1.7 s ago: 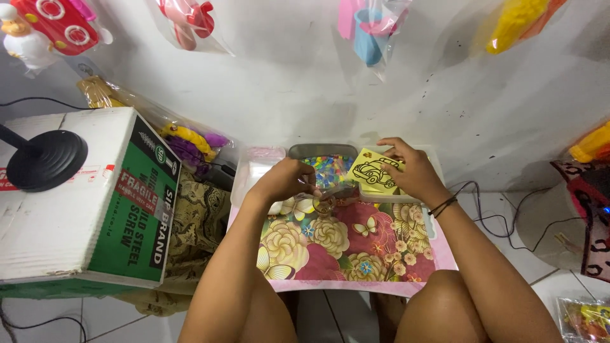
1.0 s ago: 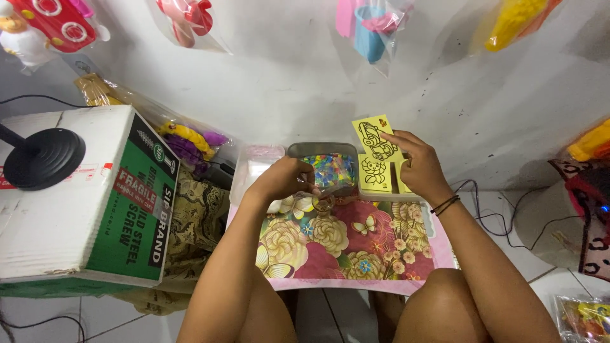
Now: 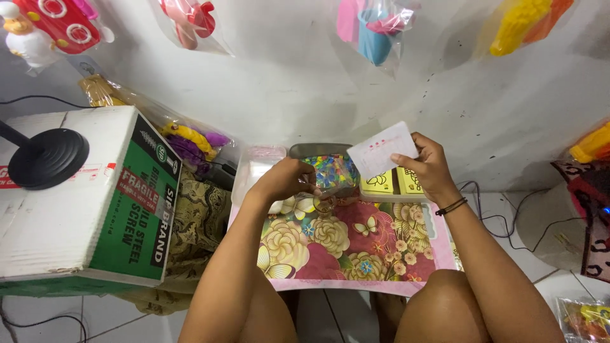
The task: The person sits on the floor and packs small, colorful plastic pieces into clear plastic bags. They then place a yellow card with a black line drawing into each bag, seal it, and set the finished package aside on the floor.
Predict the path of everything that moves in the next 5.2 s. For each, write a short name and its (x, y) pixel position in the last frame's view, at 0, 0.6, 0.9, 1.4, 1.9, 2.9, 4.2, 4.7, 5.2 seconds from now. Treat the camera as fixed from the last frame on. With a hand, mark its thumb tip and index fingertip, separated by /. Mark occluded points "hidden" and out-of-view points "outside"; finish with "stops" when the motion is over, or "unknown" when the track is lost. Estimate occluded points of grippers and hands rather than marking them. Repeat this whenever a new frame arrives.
yellow card with car drawing: (383, 152) (367, 167) (362, 170) (360, 187) (367, 170) (344, 161) (337, 178) (334, 182) (330, 194)
left hand: (317, 194)/(311, 187) (318, 191)/(314, 187) (318, 191)/(314, 186) (321, 198)/(322, 195) (331, 175)/(324, 173) (321, 181)/(312, 185) (329, 175)/(324, 178) (330, 176)/(325, 178) (334, 176)/(329, 180)
right hand: (393, 158)/(398, 147) (378, 177)/(377, 165) (376, 180)/(374, 167) (371, 192)/(364, 181) (379, 177)/(367, 172) (377, 157)/(370, 142) (368, 172)/(355, 155) (364, 178)/(355, 160) (362, 181)/(351, 171)

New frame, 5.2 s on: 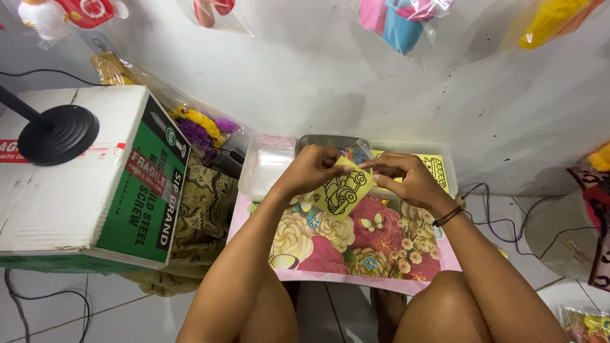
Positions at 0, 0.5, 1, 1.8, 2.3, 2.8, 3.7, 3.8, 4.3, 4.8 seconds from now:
yellow card with car drawing: (342, 189) (339, 195) (342, 181) (340, 176) (305, 139) (311, 150) (315, 158) (315, 158) (314, 162) (315, 167)
clear plastic bag: (345, 181) (344, 186) (347, 174) (346, 172) (311, 133) (318, 144) (323, 154) (323, 154) (323, 159) (327, 165)
left hand: (348, 171)/(342, 175) (349, 174)/(349, 171) (329, 171)/(329, 164) (333, 169)/(332, 160) (294, 135)/(294, 133) (303, 142)/(302, 140) (309, 151)/(307, 148) (308, 151)/(308, 149) (309, 154)/(309, 151) (310, 158)/(310, 156)
right hand: (376, 178)/(365, 167) (365, 192)/(358, 175) (374, 177)/(369, 159) (376, 164)/(367, 158) (372, 172)/(360, 150) (359, 192)/(347, 178) (365, 191)/(362, 189) (366, 189)/(360, 183) (379, 163)/(376, 156) (386, 159)/(377, 152)

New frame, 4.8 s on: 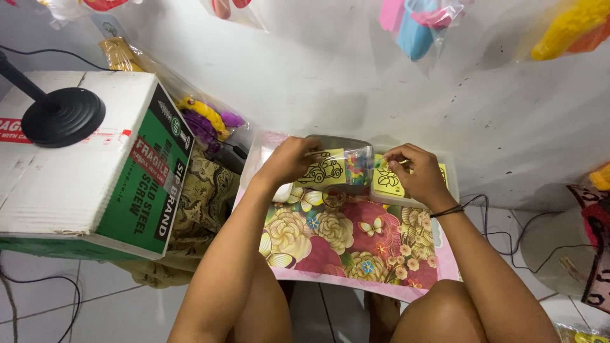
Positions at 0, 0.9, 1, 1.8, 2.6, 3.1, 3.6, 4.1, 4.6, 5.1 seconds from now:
yellow card with car drawing: (322, 168) (339, 188) (341, 189) (352, 193) (355, 189) (365, 168) (326, 132) (335, 137) (333, 137) (346, 147)
clear plastic bag: (334, 167) (349, 184) (351, 184) (363, 191) (365, 188) (375, 171) (336, 131) (345, 136) (345, 136) (358, 146)
small bunch of colorful plastic pieces: hidden (356, 175) (356, 176) (351, 198) (346, 204) (356, 180) (321, 146) (326, 150) (324, 151) (336, 160)
left hand: (318, 159)/(318, 156) (339, 175)/(338, 173) (341, 176)/(340, 175) (347, 192)/(355, 177) (355, 182)/(358, 168) (347, 179)/(351, 169) (316, 139)/(315, 140) (321, 144)/(321, 144) (320, 145)/(321, 143) (331, 152)/(330, 152)
right hand: (393, 165)/(385, 157) (372, 176)/(379, 148) (371, 176)/(377, 150) (368, 196)/(363, 170) (364, 198)/(359, 162) (363, 178)/(369, 159) (363, 189)/(358, 177) (342, 208)/(341, 202) (381, 169)/(378, 163) (410, 151)/(411, 145)

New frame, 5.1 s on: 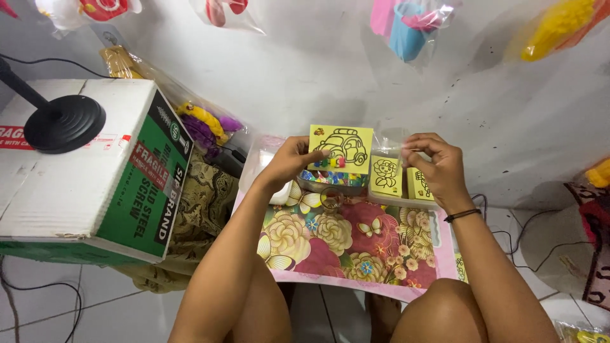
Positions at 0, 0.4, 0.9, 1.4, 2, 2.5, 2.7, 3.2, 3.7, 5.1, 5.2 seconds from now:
yellow card with car drawing: (340, 149) (317, 127) (320, 127) (319, 129) (321, 131) (320, 134) (317, 132) (338, 155) (355, 165) (352, 170) (352, 170)
clear plastic bag: (353, 148) (327, 124) (330, 124) (329, 126) (331, 129) (331, 132) (328, 129) (351, 154) (367, 164) (365, 169) (365, 169)
small bunch of colorful plastic pieces: (331, 162) (312, 142) (315, 142) (314, 145) (315, 145) (315, 149) (312, 147) (328, 168) (342, 177) stops
left hand: (326, 154)/(326, 154) (309, 134)/(307, 138) (311, 137)/(310, 139) (312, 139)/(312, 141) (308, 138)/(309, 141) (310, 140)/(310, 144) (307, 138)/(306, 142) (324, 159)/(322, 163) (339, 168)/(341, 166) (357, 161)/(348, 162) (356, 162)/(348, 164)
right hand: (403, 152)/(404, 146) (371, 199)/(371, 198) (351, 218)/(352, 219) (356, 212)/(352, 209) (353, 231)/(353, 229) (358, 225)/(355, 222) (372, 191)/(365, 187) (402, 161)/(404, 154) (395, 161)/(401, 152) (367, 164)/(374, 158) (368, 163)/(374, 158)

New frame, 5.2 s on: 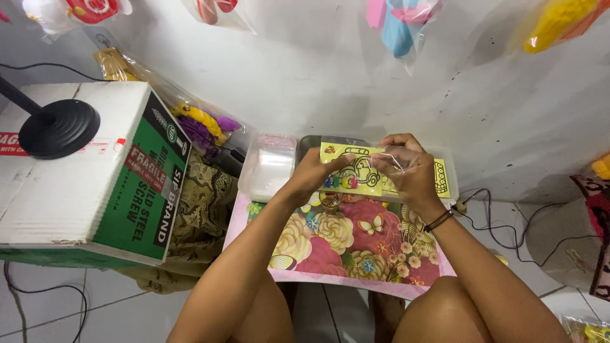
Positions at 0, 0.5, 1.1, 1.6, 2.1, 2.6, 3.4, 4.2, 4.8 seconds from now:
yellow card with car drawing: (352, 169) (349, 164) (346, 158) (363, 146) (378, 178) (358, 159) (361, 165) (361, 168) (359, 171)
clear plastic bag: (365, 168) (363, 163) (359, 157) (372, 137) (379, 165) (354, 148) (358, 154) (358, 157) (357, 159)
small bunch of colorful plastic pieces: (341, 181) (340, 178) (338, 174) (358, 164) (390, 188) (375, 165) (376, 170) (378, 173) (374, 179)
left hand: (355, 161)/(347, 163) (352, 157)/(344, 156) (349, 150)/(342, 152) (343, 141)/(344, 136) (352, 159)/(338, 115) (333, 143)/(316, 105) (337, 151)/(323, 108) (340, 152)/(328, 113) (341, 153)/(329, 114)
right hand: (367, 161)/(374, 156) (378, 154)/(380, 150) (444, 138)/(409, 131) (400, 146)/(441, 112) (397, 154)/(423, 113) (368, 176)/(396, 117) (366, 174)/(378, 125) (376, 169)/(382, 123) (364, 177)/(379, 126)

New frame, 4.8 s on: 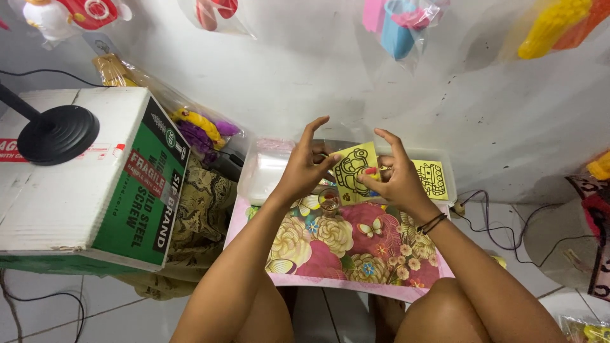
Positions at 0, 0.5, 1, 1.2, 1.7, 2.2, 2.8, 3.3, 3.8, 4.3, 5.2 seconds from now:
yellow card with car drawing: (357, 173) (354, 181) (357, 178) (356, 178) (358, 175) (356, 169) (357, 178) (355, 184) (360, 201) (353, 202) (400, 171)
clear plastic bag: (356, 162) (355, 169) (358, 166) (357, 167) (358, 164) (356, 167) (357, 177) (355, 183) (360, 200) (353, 201) (400, 171)
small bunch of colorful plastic pieces: (372, 181) (367, 193) (367, 190) (367, 191) (368, 186) (366, 176) (368, 192) (368, 196) (373, 210) (364, 212) (416, 183)
left hand: (339, 156)/(327, 118) (339, 161)/(329, 119) (341, 164)/(332, 119) (341, 164)/(334, 124) (334, 156)/(334, 131) (330, 155)/(340, 148) (322, 152)/(327, 152) (340, 169)/(340, 167) (339, 184)/(340, 190) (333, 184)/(333, 195) (321, 177)/(321, 180)
right hand: (362, 180)/(376, 129) (377, 165)/(398, 120) (379, 162)/(387, 128) (379, 163)/(387, 128) (380, 160)/(385, 133) (379, 160)/(379, 148) (380, 159)/(378, 164) (378, 159)/(379, 173) (369, 176)/(367, 177) (374, 179)/(369, 180) (424, 166)/(424, 158)

